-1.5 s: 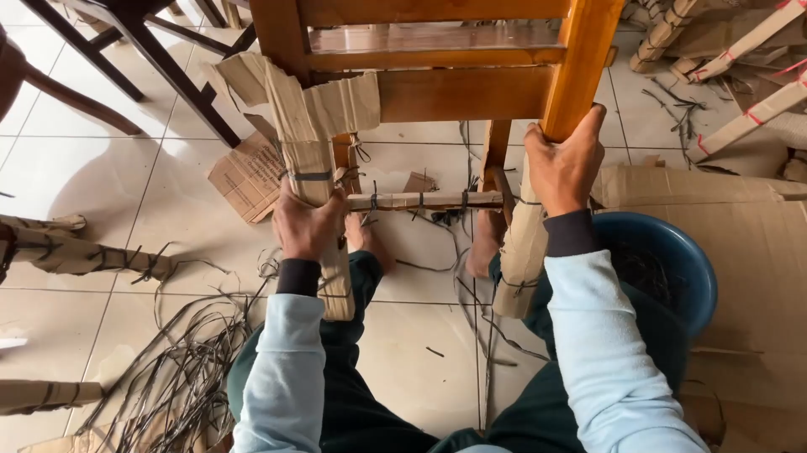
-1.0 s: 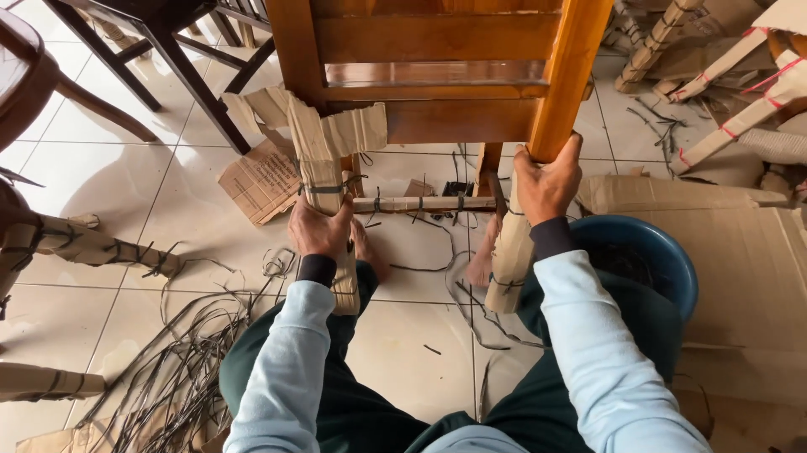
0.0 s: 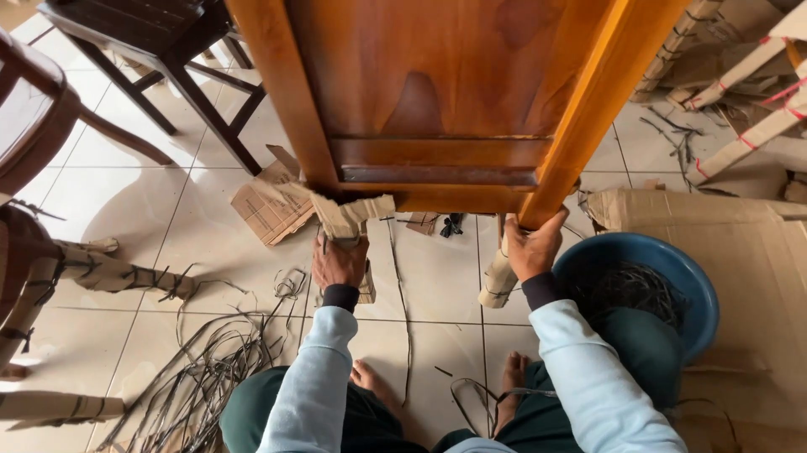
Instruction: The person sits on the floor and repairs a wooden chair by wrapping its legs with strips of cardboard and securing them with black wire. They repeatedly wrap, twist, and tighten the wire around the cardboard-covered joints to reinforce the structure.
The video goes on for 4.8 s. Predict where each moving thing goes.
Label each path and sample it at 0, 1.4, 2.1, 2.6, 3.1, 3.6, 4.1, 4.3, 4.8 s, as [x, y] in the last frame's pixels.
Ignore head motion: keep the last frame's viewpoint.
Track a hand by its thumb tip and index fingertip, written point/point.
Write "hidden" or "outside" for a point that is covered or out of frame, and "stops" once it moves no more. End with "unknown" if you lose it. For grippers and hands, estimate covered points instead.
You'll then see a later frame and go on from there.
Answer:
varnished wooden chair: [435, 132] [435, 126] [422, 100] [466, 130] [444, 144] [439, 154] [405, 153] [409, 159] [413, 154]
left hand: [366, 238]/[333, 237] [385, 262]/[390, 265] [416, 214]/[396, 209] [373, 176]/[373, 169] [498, 258]/[445, 223] [436, 233]/[405, 223] [337, 245]/[345, 248] [332, 250]/[347, 264] [336, 252]/[354, 274]
right hand: [512, 219]/[549, 204] [555, 261]/[553, 228] [556, 159]/[541, 155] [564, 179]/[555, 198] [634, 133]/[679, 121] [639, 137]/[646, 147] [616, 202]/[627, 216] [626, 232]/[631, 242] [630, 248]/[619, 245]

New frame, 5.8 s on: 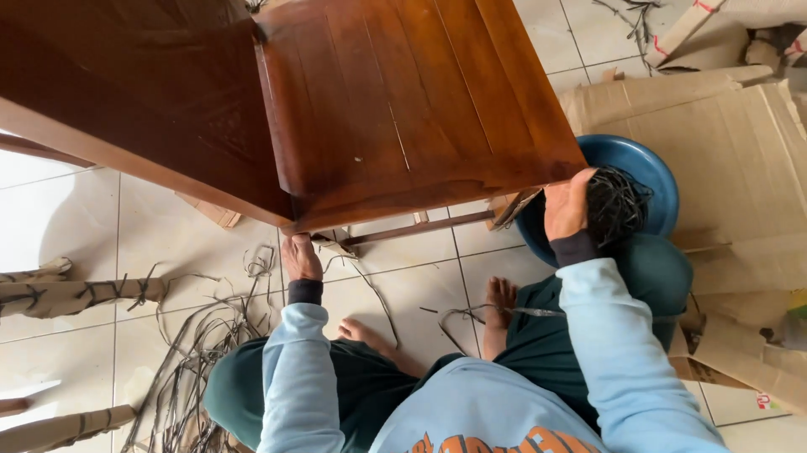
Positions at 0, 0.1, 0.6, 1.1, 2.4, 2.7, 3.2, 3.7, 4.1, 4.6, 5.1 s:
varnished wooden chair: [334, 120] [334, 118] [351, 120] [378, 116] [365, 70] [371, 61] [383, 53] [389, 113] [453, 153] stops
left hand: [294, 235]/[306, 230] [294, 235]/[305, 231] [270, 216]/[288, 226] [221, 156]/[257, 190] [245, 91]/[251, 112] [254, 84]/[257, 90] [261, 69]/[251, 60] [252, 91]/[230, 87] [228, 213]/[273, 197] [307, 300]/[337, 299] [185, 398]/[191, 393]
right hand: [593, 159]/[560, 130] [538, 182]/[542, 163] [534, 156]/[546, 136] [539, 65]/[572, 52] outside/[526, 37] outside/[524, 8] outside outside [504, 84]/[506, 52] [392, 308]/[395, 305] [352, 307]/[362, 317]

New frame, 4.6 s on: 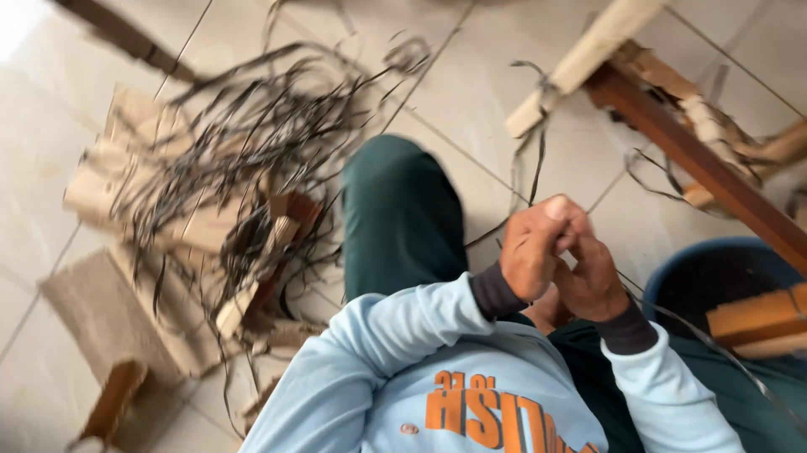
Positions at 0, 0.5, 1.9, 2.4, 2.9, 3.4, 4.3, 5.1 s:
wide torn cardboard piece: [280, 333] [280, 333] [286, 342] [290, 336] [269, 288] [333, 150] outside outside
black tying strap: hidden [559, 191] [502, 209] [510, 208] [537, 207] [580, 207] [632, 263] [599, 250]
left hand: [563, 201]/[589, 231] [334, 159]/[339, 157] [320, 330]/[298, 346] [318, 313]/[309, 334] [253, 282]/[259, 282] [292, 182]/[271, 158] outside [795, 297]/outside
right hand: [558, 257]/[562, 256] [538, 225]/[523, 235] [489, 221]/[487, 231] [496, 222]/[492, 231] [522, 220]/[511, 228] [591, 238]/[552, 195] [738, 248]/[735, 227] [633, 222]/[633, 219]

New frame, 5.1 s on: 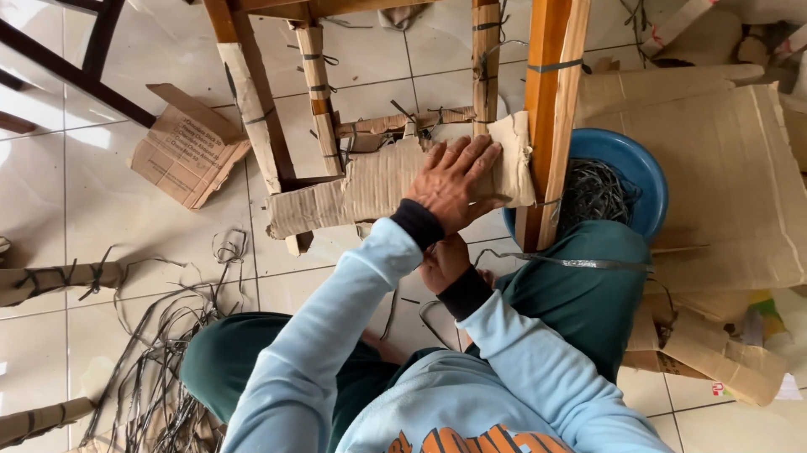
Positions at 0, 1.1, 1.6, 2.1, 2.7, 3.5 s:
black tying strap: [435, 258] [445, 204] [445, 208] [451, 200] [471, 240] [483, 247]
left hand: [503, 205]/[497, 145] [290, 200]/[281, 207] [300, 192]/[276, 165] [387, 204]/[374, 160] [516, 194]/[509, 131] [463, 182]/[468, 168]
right hand: [434, 223]/[430, 223] [490, 185]/[501, 141] [494, 188]/[504, 146] [490, 183]/[507, 140] [469, 245]/[467, 223] [505, 248]/[486, 259]

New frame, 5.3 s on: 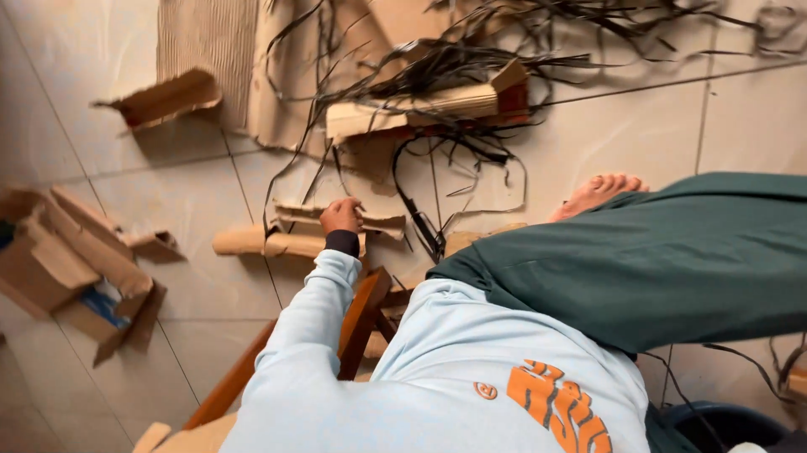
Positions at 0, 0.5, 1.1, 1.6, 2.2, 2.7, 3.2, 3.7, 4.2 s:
narrow folded cardboard strip: [338, 219] [352, 198] [392, 60] hidden outside outside outside outside outside
left hand: [362, 205]/[361, 203] [376, 193]/[371, 218] [429, 101]/[426, 109] outside outside outside outside outside outside

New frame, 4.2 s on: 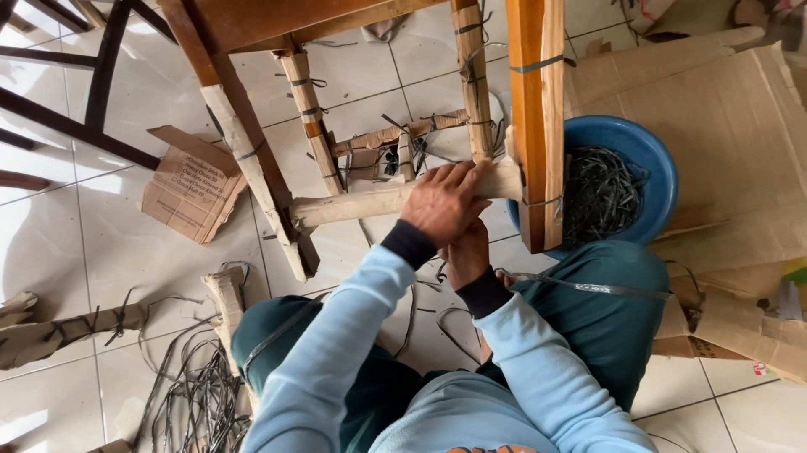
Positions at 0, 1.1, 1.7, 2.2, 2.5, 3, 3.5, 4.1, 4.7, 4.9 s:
narrow folded cardboard strip: [403, 199] [400, 203] [379, 205] [398, 201] [398, 201] [401, 203] [394, 206] stops
black tying strap: [443, 267] [486, 187] [477, 181] [483, 172] [483, 155] [483, 188] [506, 201] [488, 183] [471, 150] [467, 150]
left hand: [480, 202]/[481, 165] [486, 164]/[480, 164] [485, 184]/[483, 181] [482, 166]/[473, 166] [484, 166]/[474, 167] [481, 175]/[483, 174] [495, 191]/[494, 190] [488, 176]/[480, 189] [474, 172]/[472, 137] [464, 186]/[471, 130]
right hand: [450, 207]/[447, 217] [490, 215]/[474, 219] [474, 139]/[485, 151] [485, 227]/[484, 217] [485, 190]/[481, 180] [482, 200]/[480, 213] [486, 236]/[485, 227] [491, 192]/[497, 173] [472, 191]/[478, 162] [481, 189]/[477, 178]

